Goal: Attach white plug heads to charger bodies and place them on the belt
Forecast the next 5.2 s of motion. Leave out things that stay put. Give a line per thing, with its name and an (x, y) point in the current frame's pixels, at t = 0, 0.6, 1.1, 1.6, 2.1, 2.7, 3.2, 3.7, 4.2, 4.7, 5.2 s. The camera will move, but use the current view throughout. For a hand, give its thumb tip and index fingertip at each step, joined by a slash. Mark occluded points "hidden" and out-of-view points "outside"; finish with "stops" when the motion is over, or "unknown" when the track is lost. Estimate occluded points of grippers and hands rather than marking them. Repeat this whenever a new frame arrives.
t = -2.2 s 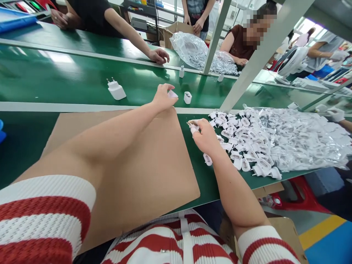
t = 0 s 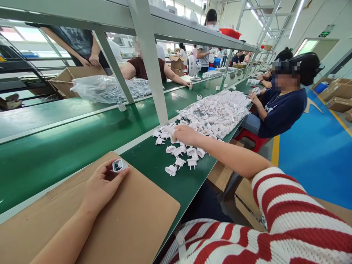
white charger body: (118, 175) (117, 195) (118, 197) (117, 198) (116, 203) (116, 203) (113, 206) (110, 204) (113, 203) (116, 202) (107, 205)
white two-pin plug head: (174, 138) (119, 182) (116, 187) (114, 192) (108, 204) (105, 206) (113, 203) (112, 201) (107, 198) (117, 197) (91, 199)
right hand: (173, 137)/(174, 141) (106, 188)/(116, 176) (114, 188)/(115, 179) (115, 192)/(115, 185) (113, 198)/(104, 200) (112, 199)/(103, 201) (121, 195)/(114, 199) (119, 196)/(111, 199) (112, 195)/(112, 199) (115, 200)/(113, 190) (107, 223)/(89, 191)

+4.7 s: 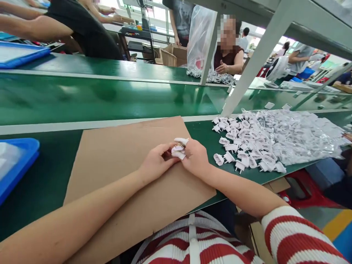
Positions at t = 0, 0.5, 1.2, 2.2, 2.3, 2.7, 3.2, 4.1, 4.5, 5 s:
white charger body: (176, 152) (171, 150) (172, 150) (168, 150) (167, 149) (170, 150) (171, 154) (148, 106) (136, 113) (136, 113)
white two-pin plug head: (179, 149) (167, 140) (168, 138) (176, 147) (175, 145) (179, 146) (180, 150) (146, 101) (133, 108) (133, 108)
white charger body: hidden (175, 113) (175, 113) (175, 113) (175, 113) (175, 113) (175, 113) (175, 113) (168, 107) (175, 146)
white two-pin plug head: hidden hidden hidden hidden hidden hidden hidden (210, 143) (200, 145) (194, 147)
left hand: (181, 156)/(180, 148) (179, 154)/(181, 146) (178, 152)/(179, 142) (174, 153)/(179, 138) (175, 152)/(179, 138) (176, 154)/(180, 145) (174, 160)/(178, 148) (158, 103)/(137, 98) (175, 106)/(168, 103) (183, 151)/(178, 140)
right hand: (177, 151)/(178, 143) (175, 162)/(175, 134) (176, 157)/(174, 139) (182, 148)/(180, 144) (182, 147)/(180, 142) (184, 148)/(182, 143) (180, 155)/(179, 149) (210, 144)/(205, 139) (199, 143)/(197, 133) (193, 150)/(192, 144)

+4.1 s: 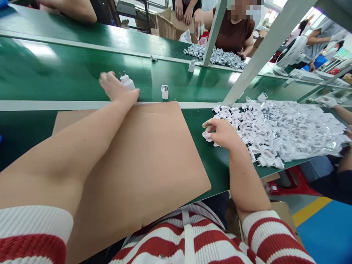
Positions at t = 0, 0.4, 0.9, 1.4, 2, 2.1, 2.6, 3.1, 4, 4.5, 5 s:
white charger body: (129, 85) (109, 93) (109, 93) (109, 93) (109, 93) (109, 93) (109, 93) (109, 93) hidden hidden hidden
white two-pin plug head: (125, 78) (103, 85) (103, 85) (103, 85) hidden hidden hidden hidden hidden hidden hidden
white charger body: (165, 92) (159, 88) (166, 139) (164, 140) (158, 142) (157, 142) (155, 143) (156, 144) (156, 145) (150, 146) (156, 144)
white two-pin plug head: (208, 135) (195, 138) (186, 141) (162, 132) (144, 143) (144, 143) (145, 143) (153, 144) (135, 150) (143, 146) (154, 143)
left hand: (149, 83)/(123, 75) (170, 89)/(162, 86) (176, 143)/(172, 130) (176, 146)/(174, 137) (173, 145)/(172, 141) (173, 145)/(172, 141) (172, 144)/(170, 143) (174, 145)/(170, 141) (174, 145)/(170, 141) (172, 145)/(168, 144) (175, 144)/(173, 137)
right hand: (208, 136)/(203, 130) (195, 135)/(194, 123) (188, 143)/(188, 136) (178, 136)/(179, 122) (171, 136)/(166, 132) (171, 137)/(166, 133) (172, 136)/(168, 134) (178, 136)/(168, 133) (174, 133)/(169, 128) (176, 136)/(169, 134) (176, 141)/(172, 126)

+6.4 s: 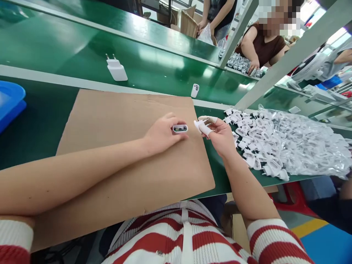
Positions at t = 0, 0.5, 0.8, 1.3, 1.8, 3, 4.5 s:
white charger body: (180, 129) (180, 134) (175, 134) (174, 135) (176, 134) (159, 80) (159, 80)
white two-pin plug head: (200, 126) (197, 129) (191, 130) (191, 131) (189, 130) (158, 72) (158, 72)
white charger body: (195, 90) (195, 90) (195, 90) (195, 90) (195, 90) hidden (169, 134)
white two-pin plug head: hidden hidden hidden hidden hidden (217, 127) (181, 134)
left hand: (188, 134)/(185, 123) (187, 142)/(184, 134) (184, 141)/(179, 138) (184, 141)/(178, 138) (185, 140)/(178, 139) (150, 78)/(131, 54) (185, 142)/(183, 142)
right hand: (198, 127)/(199, 120) (190, 130)/(192, 124) (187, 131)/(182, 128) (191, 131)/(184, 132) (190, 134)/(186, 135) (219, 129)/(215, 125) (189, 134)/(181, 133)

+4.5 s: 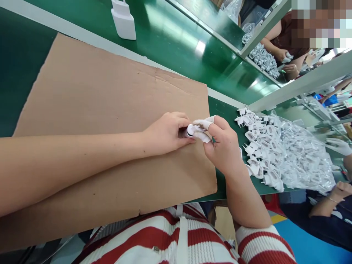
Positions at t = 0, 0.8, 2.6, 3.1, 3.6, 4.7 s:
white charger body: (189, 132) (202, 131) (197, 133) (191, 130) (199, 133) hidden
white two-pin plug head: (193, 130) (203, 128) (191, 126) (185, 122) (195, 126) hidden
left hand: (197, 139)/(193, 138) (197, 137)/(189, 137) (194, 136)/(186, 127) (190, 134)/(182, 125) (195, 137)/(190, 128) unknown
right hand: (204, 131)/(194, 128) (201, 134)/(196, 135) unknown

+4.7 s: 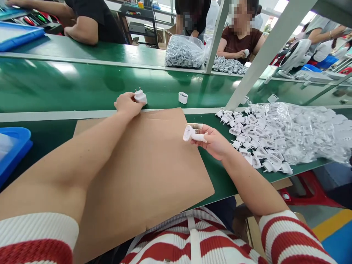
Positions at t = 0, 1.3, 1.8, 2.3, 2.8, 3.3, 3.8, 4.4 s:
white charger body: (183, 98) (176, 147) (173, 146) (185, 139) (148, 95) (151, 99) stops
white two-pin plug head: (188, 133) (185, 142) (184, 143) (184, 135) (148, 90) (147, 93) stops
white charger body: (245, 100) (245, 100) (245, 100) (245, 100) (245, 100) (197, 98) (177, 123) (188, 148)
white two-pin plug head: hidden hidden hidden hidden (214, 128) (204, 131) (205, 123) (182, 143)
right hand: (191, 138)/(187, 127) (194, 142)/(187, 138) (197, 142)/(187, 141) (201, 131)/(203, 115) (221, 132)/(213, 128) (204, 135)/(201, 122) (207, 123)/(204, 121) (187, 142)/(183, 137)

